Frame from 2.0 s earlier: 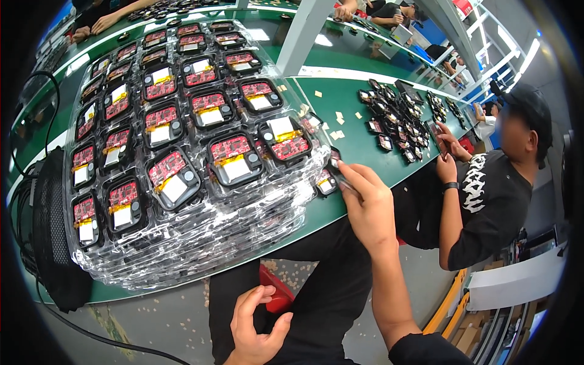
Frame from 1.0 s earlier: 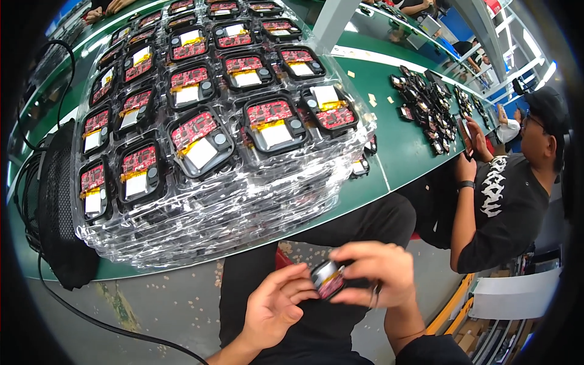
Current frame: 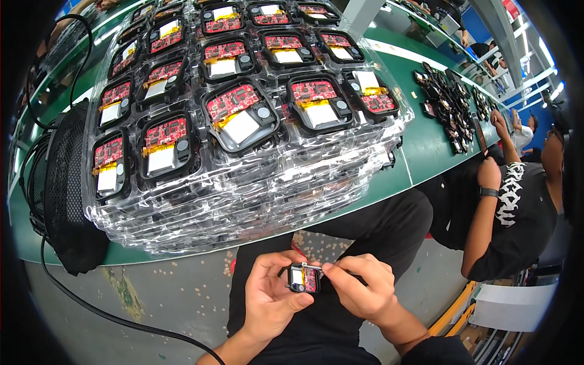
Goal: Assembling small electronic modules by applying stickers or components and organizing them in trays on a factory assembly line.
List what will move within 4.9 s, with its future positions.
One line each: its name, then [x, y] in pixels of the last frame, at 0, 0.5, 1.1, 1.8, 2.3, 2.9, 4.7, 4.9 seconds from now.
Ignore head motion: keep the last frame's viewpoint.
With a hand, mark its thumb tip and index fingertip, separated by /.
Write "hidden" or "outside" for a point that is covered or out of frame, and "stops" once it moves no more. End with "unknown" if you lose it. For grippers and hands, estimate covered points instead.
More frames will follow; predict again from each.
metal tweezers: [316, 267] [314, 269] [314, 268] [313, 264] [338, 266] [418, 174] [311, 268] [309, 267]
black module with red circuit board: [304, 278] [301, 278] [302, 277] [303, 273] [312, 280] [417, 155] [407, 142] [407, 142]
left hand: [312, 300]/[287, 261] [309, 299]/[286, 260] [310, 298]/[287, 261] [314, 290]/[289, 261] [323, 296]/[298, 274] [332, 301]/[319, 285] [285, 301]/[286, 259] [286, 299]/[286, 258]
right hand: [334, 272]/[328, 267] [326, 272]/[327, 268] [322, 271]/[325, 266] [324, 270]/[328, 266] [340, 270]/[341, 261] [416, 172]/[417, 162] [327, 277]/[325, 259] [331, 277]/[326, 265]

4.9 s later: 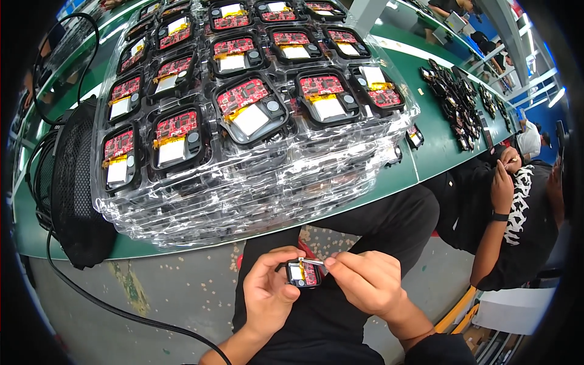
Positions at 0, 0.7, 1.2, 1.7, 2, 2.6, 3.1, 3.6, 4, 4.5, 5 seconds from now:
metal tweezers: [315, 262] [318, 263] [318, 261] [316, 263] [313, 263] [315, 263] [316, 260] [315, 260] [312, 261] [338, 264] [357, 287]
black module with red circuit board: [304, 274] [305, 274] [297, 270] [298, 271] [297, 273] [298, 272] [302, 269] [304, 269] [303, 270] [306, 274] [335, 274]
left hand: [291, 294]/[293, 253] [294, 289]/[298, 252] [285, 283]/[294, 246] [289, 285]/[296, 249] [289, 287]/[295, 250] [286, 284]/[295, 249] [292, 282]/[298, 249] [292, 282]/[297, 250] [290, 280]/[291, 247] [295, 295]/[296, 253] [340, 306]/[323, 282]
right hand: [337, 272]/[332, 260] [335, 269]/[332, 259] [335, 264]/[332, 257] [333, 268]/[331, 260] [329, 269]/[326, 260] [330, 267]/[328, 262] [332, 266]/[329, 258] [338, 267]/[330, 256] [334, 273]/[327, 260] [336, 271]/[338, 259] [337, 289]/[345, 272]

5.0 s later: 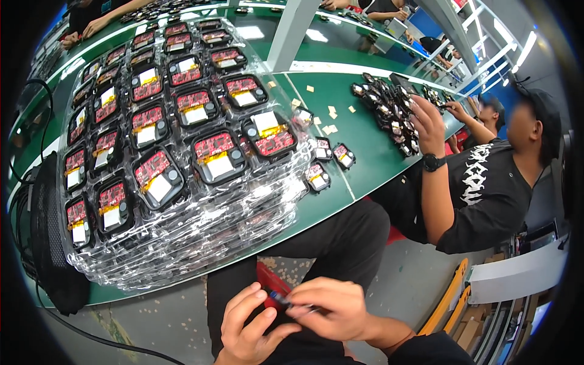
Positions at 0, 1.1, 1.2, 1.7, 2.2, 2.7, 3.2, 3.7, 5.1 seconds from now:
metal tweezers: [308, 308] [375, 106] [366, 113] [381, 129] [280, 333] [290, 337] [275, 332] [269, 327] [253, 306]
black module with red circuit board: [278, 299] [340, 166] stops
black module with red circuit board: hidden hidden hidden hidden [253, 305] [260, 338] [262, 339] [260, 338] [240, 311]
left hand: [301, 327]/[271, 307] [294, 316]/[276, 292] [290, 317]/[272, 293] [284, 314]/[270, 290] [240, 341]/[210, 288] [269, 362]/[244, 323] [280, 356]/[250, 329] [272, 359]/[246, 323] [249, 333]/[221, 288]
right hand: [290, 312]/[292, 295] [374, 110]/[381, 99] [366, 113]/[370, 104] [376, 128]/[376, 114] [267, 309]/[250, 310] [280, 344]/[269, 327] [288, 337]/[285, 330] [292, 327]/[284, 327] [270, 308]/[268, 301]

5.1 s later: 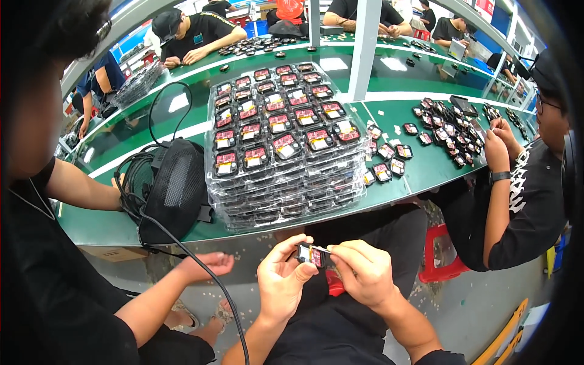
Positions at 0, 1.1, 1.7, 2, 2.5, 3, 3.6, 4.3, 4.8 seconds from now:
metal tweezers: [322, 250] [352, 270] [358, 272] [405, 239] [404, 167] [416, 159] hidden hidden [427, 153]
black module with red circuit board: [311, 255] [336, 279] [341, 280] [393, 229] [401, 166] stops
black module with red circuit board: [425, 139] [425, 139] [425, 139] [425, 139] [425, 139] [425, 139] [425, 139] [425, 139] [421, 157]
left hand: [313, 264]/[304, 234] [343, 288]/[331, 267] [350, 288]/[343, 269] [347, 290]/[328, 262] [337, 275]/[322, 255] [327, 257]/[318, 236] [307, 215]/[302, 202] [320, 204]/[317, 182] [326, 209]/[322, 187]
right hand: [334, 257]/[334, 246] [337, 285]/[337, 267] [341, 290]/[344, 272] [382, 242]/[398, 226] [398, 176]/[409, 166] [413, 162]/[422, 153] [392, 157]/[409, 149] [386, 145]/[403, 135] [419, 159]/[429, 155]

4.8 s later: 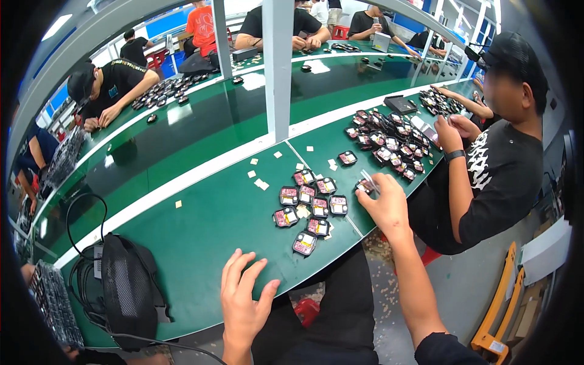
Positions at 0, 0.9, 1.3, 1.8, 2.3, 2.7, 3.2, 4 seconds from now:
metal tweezers: [370, 181] [291, 296] [285, 300] [275, 306] [290, 298] [275, 302] [277, 303] [298, 294]
black module with red circuit board: [364, 187] [260, 310] [265, 317] [262, 321] [251, 308] [261, 310] [260, 310] [275, 307]
left hand: [274, 282]/[262, 263] [255, 325]/[254, 288] [284, 343]/[252, 301] [294, 339]/[254, 312] [267, 325]/[242, 295] [278, 327]/[254, 296] [270, 327]/[254, 295] [290, 311]/[270, 295]
right hand: [362, 191]/[372, 181] [285, 311]/[278, 287] [276, 312]/[273, 306] [272, 314]/[276, 326] [288, 307]/[283, 284] [293, 302]/[286, 298] [284, 306]/[286, 300] [281, 315]/[281, 292]

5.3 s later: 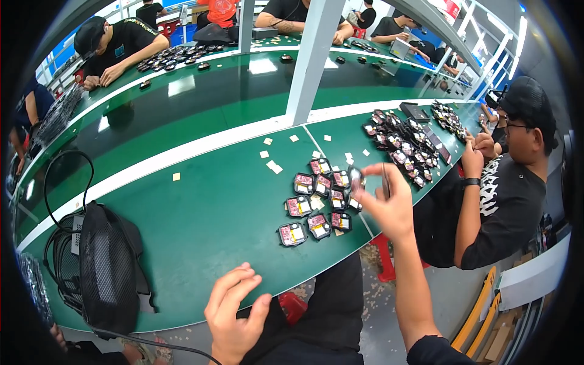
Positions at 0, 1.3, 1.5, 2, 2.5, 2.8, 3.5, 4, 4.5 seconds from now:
metal tweezers: [386, 184] [281, 300] [282, 299] [282, 298] [294, 294] [308, 294] [395, 162] [379, 181] [342, 325]
black module with red circuit board: [356, 181] [269, 311] [271, 310] [273, 308] [275, 310] [288, 290] [315, 245] stops
black module with red circuit board: hidden hidden hidden hidden hidden hidden hidden [368, 171] [306, 292]
left hand: [269, 296]/[254, 279] [278, 330]/[256, 294] [282, 331]/[260, 295] [282, 327]/[260, 292] [289, 326]/[264, 299] [302, 310]/[296, 294] [258, 286]/[257, 265] [257, 284]/[255, 266] [271, 318]/[271, 288]
right hand: [356, 193]/[367, 175] [297, 303]/[292, 295] [295, 304]/[291, 294] [297, 301]/[293, 293] [299, 299]/[296, 290] [291, 312]/[299, 287] [390, 169]/[400, 156] [374, 180]/[375, 169] [321, 294]/[313, 295]

